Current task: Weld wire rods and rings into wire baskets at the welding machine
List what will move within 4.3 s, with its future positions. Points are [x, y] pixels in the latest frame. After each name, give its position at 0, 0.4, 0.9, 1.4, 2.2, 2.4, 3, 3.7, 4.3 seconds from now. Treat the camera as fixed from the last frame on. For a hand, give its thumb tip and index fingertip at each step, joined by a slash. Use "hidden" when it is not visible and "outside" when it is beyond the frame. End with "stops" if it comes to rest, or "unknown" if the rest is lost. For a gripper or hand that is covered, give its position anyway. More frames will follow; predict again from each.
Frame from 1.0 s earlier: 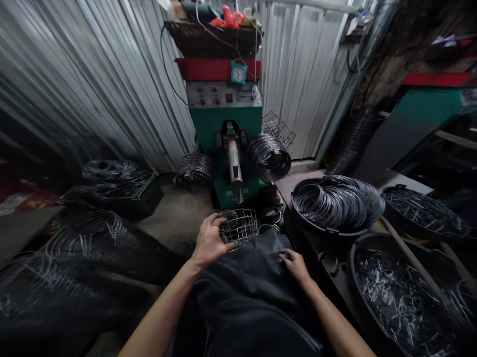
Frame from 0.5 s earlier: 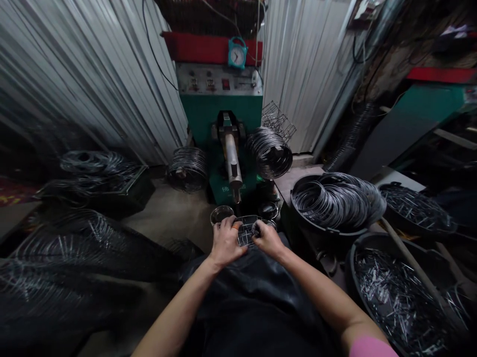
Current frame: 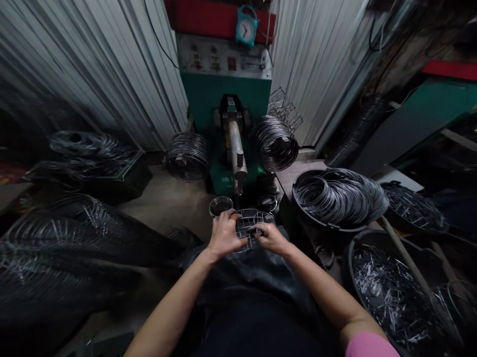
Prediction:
wire basket frame: [247, 228] [246, 225] [241, 217] [238, 209] [239, 208] [239, 204] [237, 200] [234, 201] [238, 213]
handful of short wire rods: [258, 232] [254, 233] [250, 221] [247, 208] [248, 207] [248, 204] [253, 199] [276, 227] [281, 238]
left hand: [243, 238]/[241, 217] [240, 235]/[237, 215] [236, 223]/[234, 205] [235, 212]/[233, 195] [236, 207]/[232, 194] [239, 204]/[232, 191] [238, 197]/[230, 184] [228, 208]/[215, 194] [233, 228]/[217, 202]
right hand: [254, 234]/[246, 233] [249, 237]/[244, 234] [245, 224]/[241, 224] [243, 211]/[240, 211] [244, 207]/[241, 207] [245, 204]/[241, 201] [250, 194]/[248, 195] [275, 219]/[275, 218] [275, 236]/[274, 234]

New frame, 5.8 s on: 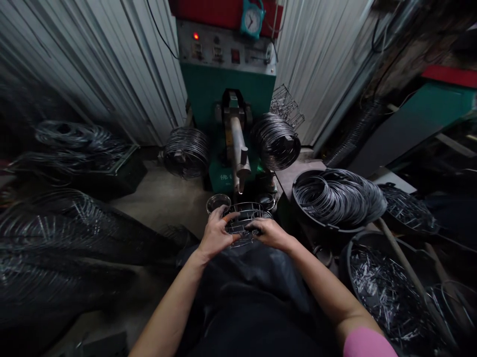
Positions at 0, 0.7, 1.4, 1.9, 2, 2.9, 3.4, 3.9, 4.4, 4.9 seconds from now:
wire basket frame: [244, 224] [242, 216] [240, 211] [237, 206] [237, 204] [238, 199] [232, 198] [229, 206] [244, 220] [243, 219]
handful of short wire rods: [254, 230] [249, 221] [247, 215] [247, 206] [246, 204] [272, 234] [274, 234] [277, 243] [253, 225] [251, 226]
left hand: [238, 233]/[238, 214] [237, 225]/[236, 208] [235, 218]/[234, 201] [235, 209]/[234, 193] [235, 206]/[233, 191] [236, 197]/[229, 184] [227, 206]/[212, 188] [223, 216]/[207, 200] [240, 235]/[234, 204] [237, 229]/[230, 202]
right hand: [250, 236]/[243, 229] [246, 225]/[239, 221] [245, 217]/[238, 215] [246, 208]/[238, 205] [245, 205]/[237, 201] [268, 226]/[270, 225] [270, 224]/[271, 224] [272, 241]/[270, 240] [253, 229]/[246, 226] [246, 230]/[240, 226]

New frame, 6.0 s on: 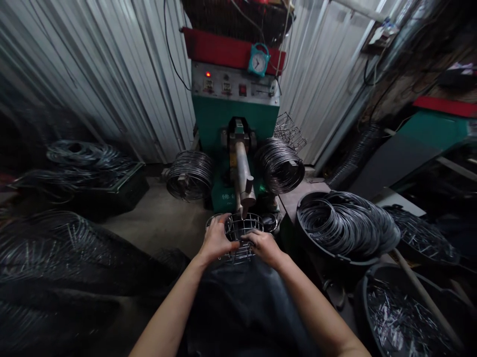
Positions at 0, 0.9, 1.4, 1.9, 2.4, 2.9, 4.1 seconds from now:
wire basket frame: [241, 237] [241, 230] [241, 227] [236, 225] [237, 239] [243, 254] [245, 254]
handful of short wire rods: [250, 241] [269, 249] [283, 274] [285, 260] [281, 277] [259, 253] [254, 261]
left hand: [236, 241]/[231, 215] [238, 232]/[229, 208] [238, 222]/[226, 203] [232, 233]/[213, 212] [229, 250]/[216, 228] [240, 267]/[232, 236] [240, 263]/[234, 232]
right hand: [251, 244]/[240, 238] [265, 245]/[263, 242] [281, 261]/[280, 260] [284, 247]/[285, 248] [276, 276]/[272, 276] [254, 261]/[254, 256] [249, 265]/[244, 262]

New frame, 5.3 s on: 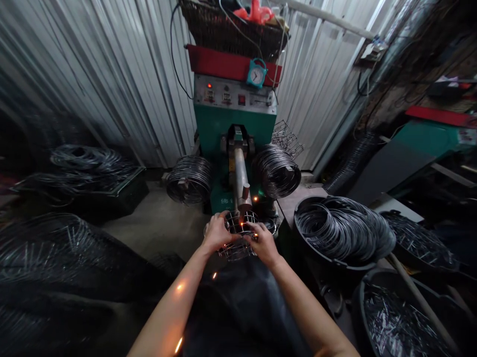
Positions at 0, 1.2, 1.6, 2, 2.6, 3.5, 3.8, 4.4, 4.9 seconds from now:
wire basket frame: [239, 236] [237, 230] [238, 230] [239, 230] [236, 228] [221, 275] [225, 274] [228, 271] [241, 256]
handful of short wire rods: [253, 236] hidden [273, 292] [271, 297] [268, 302] [268, 298] [268, 299] [270, 298] [260, 262]

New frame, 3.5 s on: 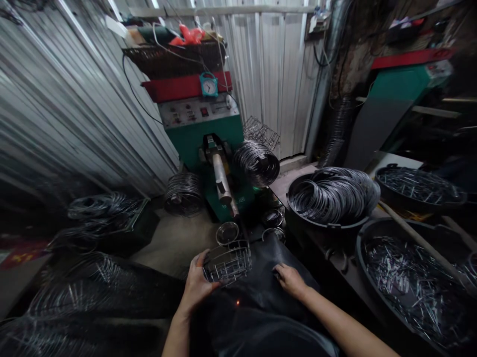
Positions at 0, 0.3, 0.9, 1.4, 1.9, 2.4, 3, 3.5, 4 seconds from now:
wire basket frame: [227, 263] [230, 261] [232, 258] [236, 242] [238, 247] [238, 241] [235, 234] [233, 225] [234, 222]
handful of short wire rods: [277, 273] [278, 273] [279, 272] [253, 242] [248, 248] [247, 242] [242, 228] [250, 223] [280, 247]
left hand: [222, 278]/[208, 251] [225, 274]/[212, 249] [228, 272]/[213, 248] [239, 254]/[225, 228] [237, 257]/[225, 230] [235, 249]/[226, 224] [234, 235]/[225, 214] [234, 228]/[221, 210] [232, 221]/[218, 207]
right hand: [278, 276]/[272, 274] [279, 277]/[273, 274] [280, 277]/[273, 274] [251, 252]/[248, 245] [244, 253]/[239, 252] [243, 246]/[238, 245] [238, 231]/[233, 230] [244, 225]/[243, 216] [276, 247]/[276, 245]

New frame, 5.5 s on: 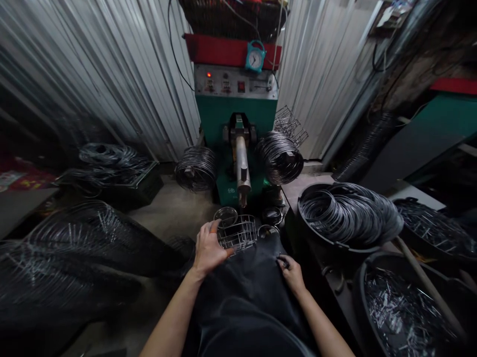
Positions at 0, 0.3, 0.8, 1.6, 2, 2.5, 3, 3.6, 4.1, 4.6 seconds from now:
wire basket frame: [237, 234] [241, 231] [243, 238] [244, 223] [242, 221] [241, 214] [237, 215] [239, 213] [242, 211] [234, 226]
handful of short wire rods: [283, 263] [260, 247] [249, 246] [250, 226] [250, 222] [273, 242] hidden hidden hidden hidden
welded wire ring frame: hidden hidden hidden hidden hidden hidden hidden [238, 206] [235, 212] [173, 265]
left hand: [232, 246]/[222, 220] [237, 244]/[229, 217] [235, 248]/[232, 221] [239, 225]/[235, 203] [240, 220]/[234, 200] [241, 211]/[231, 193] [225, 198]/[217, 187] [231, 189]/[227, 196] [219, 210]/[222, 209] [177, 245]/[187, 245]
right hand: [278, 259]/[277, 257] [259, 254]/[252, 244] [249, 250]/[238, 245] [251, 228]/[241, 225] [250, 223]/[241, 219] [272, 231]/[272, 233] [290, 245]/[290, 244] unknown

